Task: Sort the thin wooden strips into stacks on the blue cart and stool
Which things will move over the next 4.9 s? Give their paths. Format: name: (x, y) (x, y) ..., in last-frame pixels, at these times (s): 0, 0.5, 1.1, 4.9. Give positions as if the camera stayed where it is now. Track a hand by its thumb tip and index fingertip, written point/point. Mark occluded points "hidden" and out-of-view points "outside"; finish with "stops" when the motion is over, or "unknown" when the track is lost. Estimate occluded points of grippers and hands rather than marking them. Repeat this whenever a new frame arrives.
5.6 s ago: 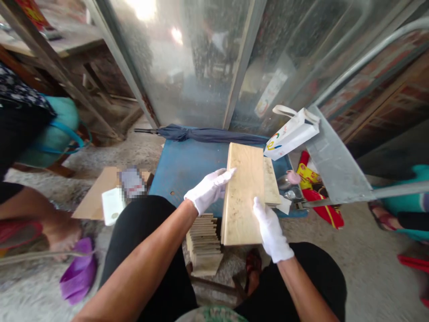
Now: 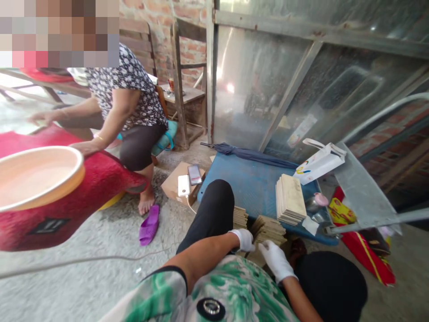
left hand: (255, 251)/(249, 245) (254, 247)/(249, 243) (255, 242)/(252, 243) (251, 250)/(247, 250)
right hand: (261, 243)/(261, 247) (256, 236)/(255, 238) (258, 240)/(256, 244) (282, 202)/(305, 200)

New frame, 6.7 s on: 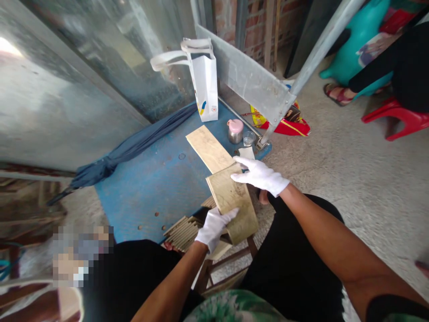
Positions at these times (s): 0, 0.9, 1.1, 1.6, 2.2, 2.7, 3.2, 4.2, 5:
bunch of dark-stained wooden strips: (233, 201) (249, 209) (254, 204) (247, 187) (244, 188) (242, 184) stops
left hand: (239, 209)/(236, 205) (252, 224)/(252, 214) (236, 222)/(231, 209) (231, 217)/(212, 189) unknown
right hand: (232, 177)/(233, 159) (252, 207)/(254, 205) (255, 201)/(258, 199) (249, 186)/(253, 185) (245, 188)/(246, 185) (240, 181)/(240, 178) (238, 160)/(241, 162) (194, 160)/(208, 136) (206, 162)/(217, 136)

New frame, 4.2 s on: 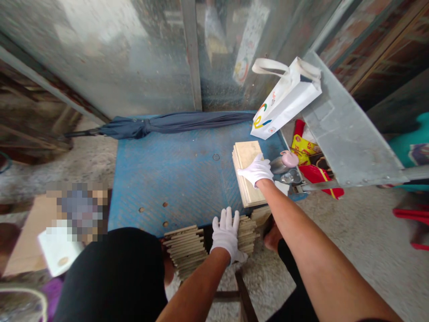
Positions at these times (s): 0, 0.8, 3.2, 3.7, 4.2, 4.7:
bunch of thin wooden strips: (251, 168) (259, 175) (292, 226) (288, 224) (309, 231) (309, 231)
left hand: (247, 261)/(236, 212) (246, 263)/(236, 212) (277, 220)/(267, 214) (272, 222)/(263, 215) (275, 224)/(265, 221) (265, 181)/(246, 177)
right hand: (237, 170)/(261, 154) (247, 179)/(270, 159) (323, 183)/(321, 177) (321, 184)/(319, 178) (320, 184)/(317, 180) (321, 185)/(318, 184)

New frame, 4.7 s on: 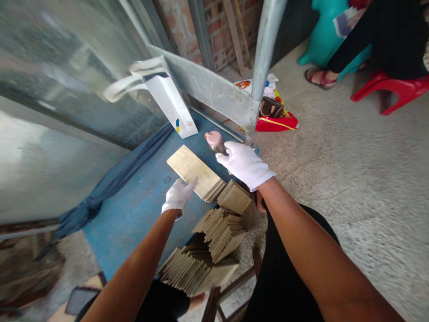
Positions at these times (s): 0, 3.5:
bunch of thin wooden strips: (193, 171) (229, 194)
left hand: (197, 177)/(187, 183) (230, 196)/(219, 200)
right hand: (218, 155)/(222, 153) (237, 143)/(240, 150)

